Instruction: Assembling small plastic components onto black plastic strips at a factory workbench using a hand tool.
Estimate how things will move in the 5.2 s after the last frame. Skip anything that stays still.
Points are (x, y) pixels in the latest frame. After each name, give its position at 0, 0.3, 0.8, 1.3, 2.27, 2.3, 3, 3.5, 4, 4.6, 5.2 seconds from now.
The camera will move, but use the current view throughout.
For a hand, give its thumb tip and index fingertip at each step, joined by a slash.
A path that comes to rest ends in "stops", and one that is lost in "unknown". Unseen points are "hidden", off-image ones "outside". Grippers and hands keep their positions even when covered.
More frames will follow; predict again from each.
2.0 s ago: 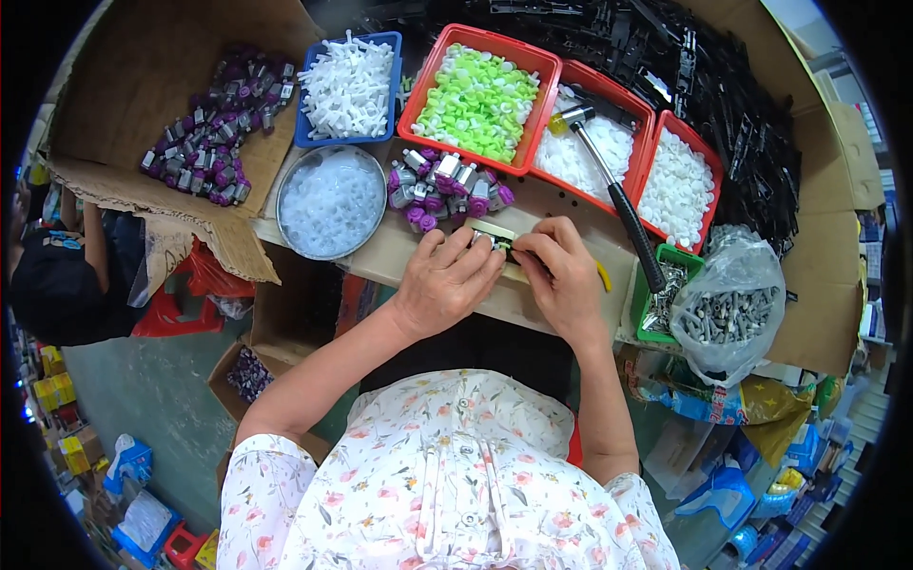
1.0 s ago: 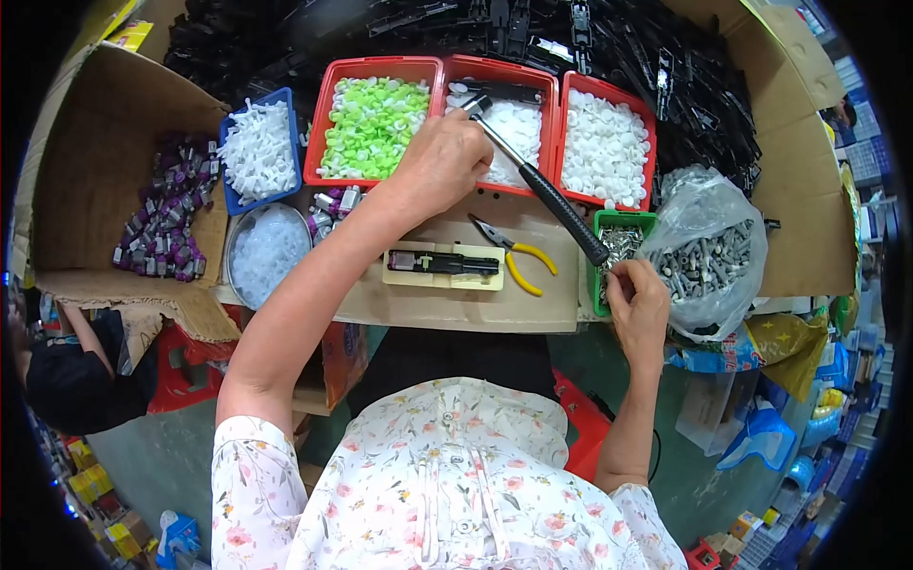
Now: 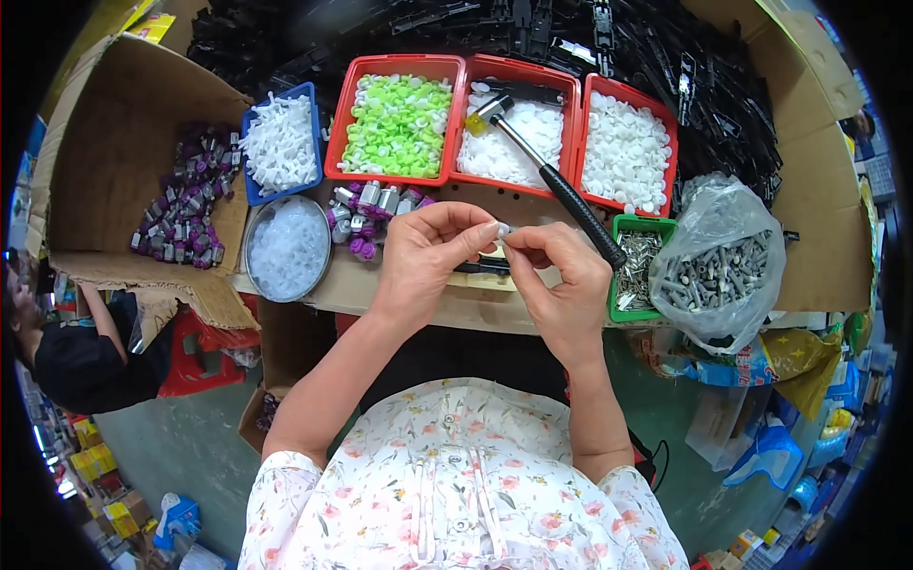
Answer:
small white plastic gear: (502, 229) (494, 230) (494, 238) (489, 277) (463, 271) (463, 271) (459, 260) (459, 264) (458, 261) hidden hidden
thin metal pin: (509, 234) (501, 235) (498, 242) (493, 277) (467, 269) (467, 269) hidden hidden hidden hidden hidden
left hand: (490, 227)/(493, 223) (482, 232)/(483, 225) (485, 246)/(485, 232) (474, 272)/(481, 257) (457, 278)/(463, 254) (457, 278)/(463, 254) (445, 297)/(449, 277) (444, 296)/(454, 274) (448, 293)/(457, 276) (444, 293)/(452, 272) (610, 202)/(643, 202)
right hand: (513, 249)/(513, 238) (508, 254)/(509, 243) (508, 256)/(508, 245) (499, 277)/(498, 263) (480, 281)/(480, 272) (480, 281)/(480, 271) (469, 268)/(469, 260) (471, 270)/(469, 258) (473, 275)/(463, 256) (640, 286)/(643, 275) (631, 280)/(634, 276)

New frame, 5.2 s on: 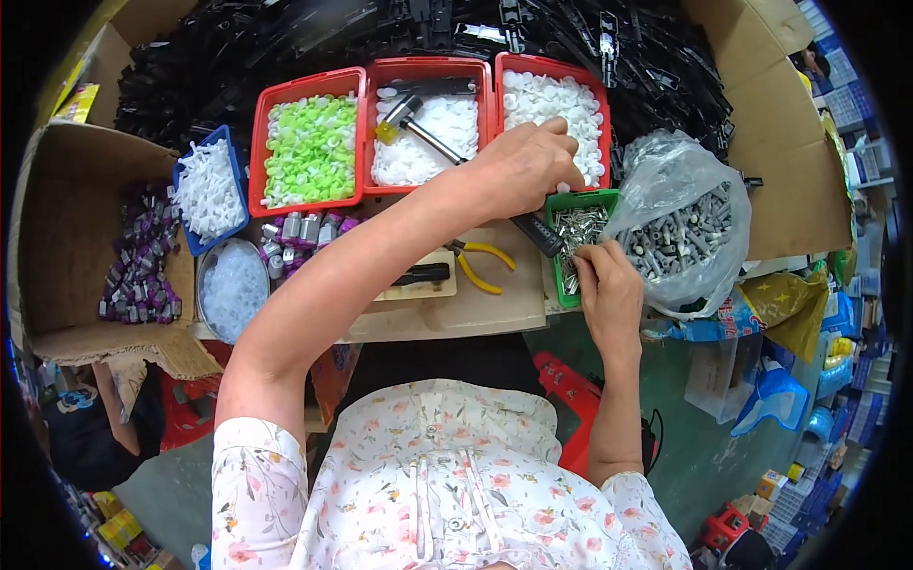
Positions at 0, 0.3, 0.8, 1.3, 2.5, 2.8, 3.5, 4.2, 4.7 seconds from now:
small white plastic gear: hidden hidden (499, 223) (428, 265) (418, 278) (425, 285) (406, 289) (394, 274) (391, 275)
thin metal pin: hidden (576, 252) (533, 246) (451, 270) (437, 280) (439, 283) (418, 289) (404, 274) (403, 276)
left hand: (545, 183)/(580, 176) (548, 191)/(556, 189) (482, 222)/(498, 214) (418, 273)/(438, 253) (419, 295)/(429, 267) (425, 299)/(433, 269) (418, 305)/(415, 270) (390, 316)/(385, 293) (407, 310)/(403, 286)
right hand: (582, 259)/(585, 255) (584, 257)/(587, 253) (546, 251)/(556, 246) (465, 274)/(467, 264) (459, 274)/(457, 262) (441, 282)/(439, 268) (427, 292)/(422, 278) (415, 279)/(409, 270) (419, 279)/(414, 272)

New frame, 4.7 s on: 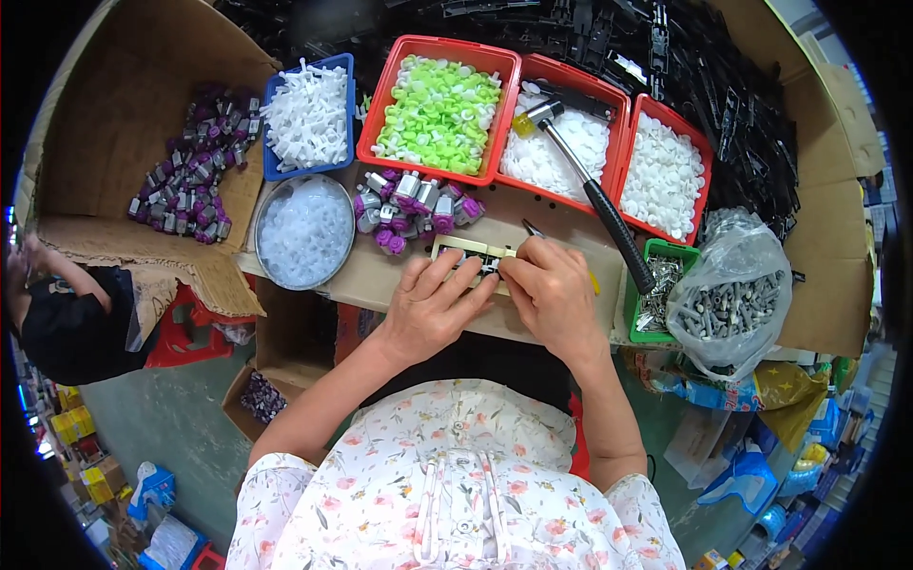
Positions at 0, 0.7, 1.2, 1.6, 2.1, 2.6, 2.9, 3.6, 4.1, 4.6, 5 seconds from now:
gray plastic sleeve: hidden hidden hidden hidden hidden hidden (756, 301) (754, 303) (693, 288) (629, 294) (493, 284)
white plastic plunger rod: hidden hidden hidden hidden hidden hidden hidden (308, 140) (324, 221) (323, 225) (434, 263)
left hand: (481, 302)/(490, 279) (483, 300)/(492, 281) (481, 293)/(490, 277) (476, 296)/(481, 282) (470, 296)/(479, 278) (352, 208)/(348, 192) (338, 172)/(329, 156) (323, 138)/(317, 133) (321, 223)/(314, 218) (310, 228)/(307, 215) (406, 253)/(412, 248)
right hand: (510, 277)/(509, 269) (518, 282)/(507, 260) (521, 276)/(507, 255) (580, 264)/(574, 242) (726, 304)/(731, 293) (738, 295)/(743, 292) (765, 298)/(767, 293) (761, 302)/(763, 295) (691, 296)/(696, 281) (621, 303)/(628, 285) (500, 300)/(503, 279)

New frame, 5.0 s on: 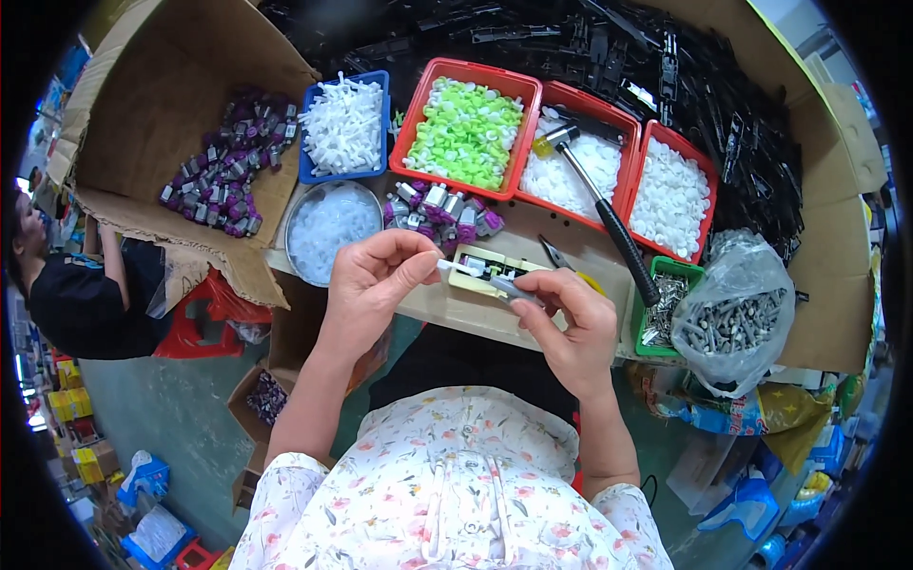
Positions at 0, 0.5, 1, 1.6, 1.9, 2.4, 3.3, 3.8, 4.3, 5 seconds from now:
gray plastic sleeve: (511, 289) (524, 300) (516, 299) (536, 303) (538, 300) (546, 284) stops
white plastic plunger rod: (458, 266) (494, 286) (491, 290) (515, 294) (517, 291) (523, 275) stops
left hand: (433, 255)/(438, 252) (474, 275)/(477, 270) (482, 299)/(491, 278) (501, 296)/(511, 281) (502, 290)/(512, 281) (491, 292)/(505, 272) (486, 306)/(504, 282) (495, 301)/(506, 280) (497, 301)/(506, 280) unknown
right hand: (516, 304)/(520, 284) (535, 307)/(529, 296) (533, 297)/(524, 293) (544, 328)/(552, 298) (544, 326)/(552, 298) (560, 307)/(568, 284) (552, 304)/(557, 278) stops

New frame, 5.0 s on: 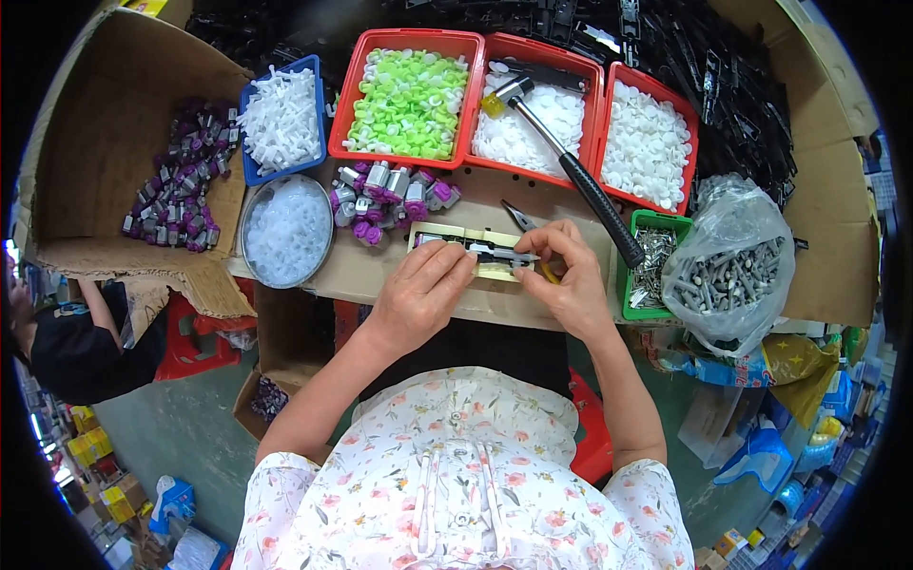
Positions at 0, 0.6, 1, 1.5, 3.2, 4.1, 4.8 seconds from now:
black-handled mallet with yellow tip: (565, 155) (565, 155) (565, 155) (565, 155) (559, 154) (574, 311) (567, 306)
right hand: (520, 274)/(521, 251) (693, 148)/(710, 139) (737, 115)/(742, 104) (549, 278)/(541, 245) (571, 183)/(590, 151) (581, 312)/(578, 277) (565, 307)/(564, 274)

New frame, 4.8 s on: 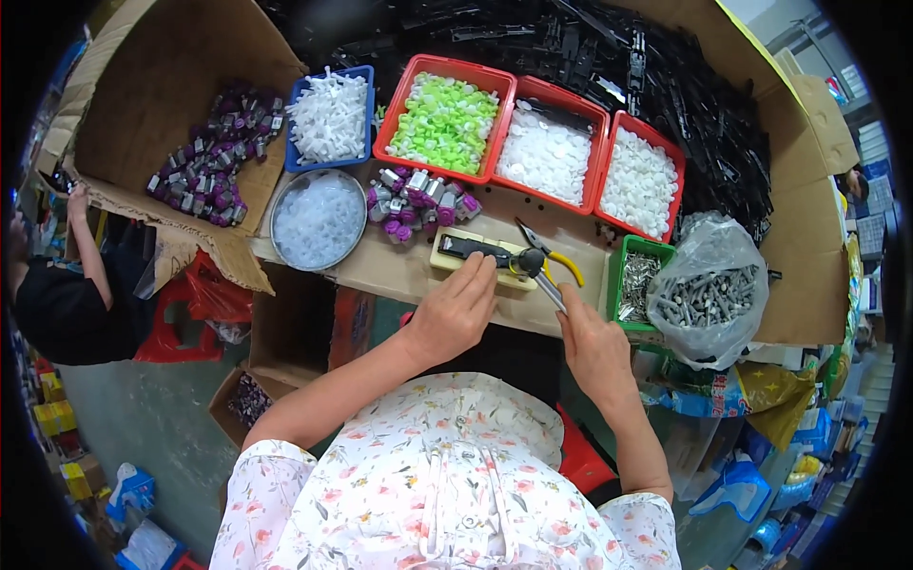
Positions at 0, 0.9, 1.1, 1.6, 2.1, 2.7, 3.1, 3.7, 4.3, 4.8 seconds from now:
black-handled mallet with yellow tip: (568, 311) (566, 285) (574, 293) (568, 311) (611, 309) (578, 310) (594, 171) (576, 186) stops
yellow-handled pliers: (544, 251) (544, 251) (544, 251) (544, 251) (544, 251) (544, 251) (544, 251) (553, 264) (550, 284) (548, 330)
black plastic housing strip with motor: (486, 252) (489, 255) (489, 256) (488, 253) (494, 258) (491, 258) (513, 262) (472, 252) (480, 280) (489, 321)
black plastic cover strip: (486, 249) (488, 252) (489, 253) (488, 252) (494, 255) (491, 255) (515, 261) (468, 249) (481, 277) (490, 315)
left hand: (486, 299)/(490, 274) (479, 294)/(484, 272) (470, 286)/(476, 267) (466, 282)/(475, 265) (477, 279)/(487, 262) (473, 282)/(486, 265) (505, 272)/(514, 251) (471, 213)/(488, 202) (503, 285)/(505, 261) (499, 339)/(513, 326)
right hand: (562, 318)/(563, 287) (554, 288)/(560, 246) (563, 297)/(558, 257) (569, 323)/(558, 292) (586, 299)/(597, 263) (565, 307)/(565, 282) (583, 170)/(586, 153) (561, 299)/(567, 288) (557, 313)/(554, 295) (559, 345)/(564, 335)

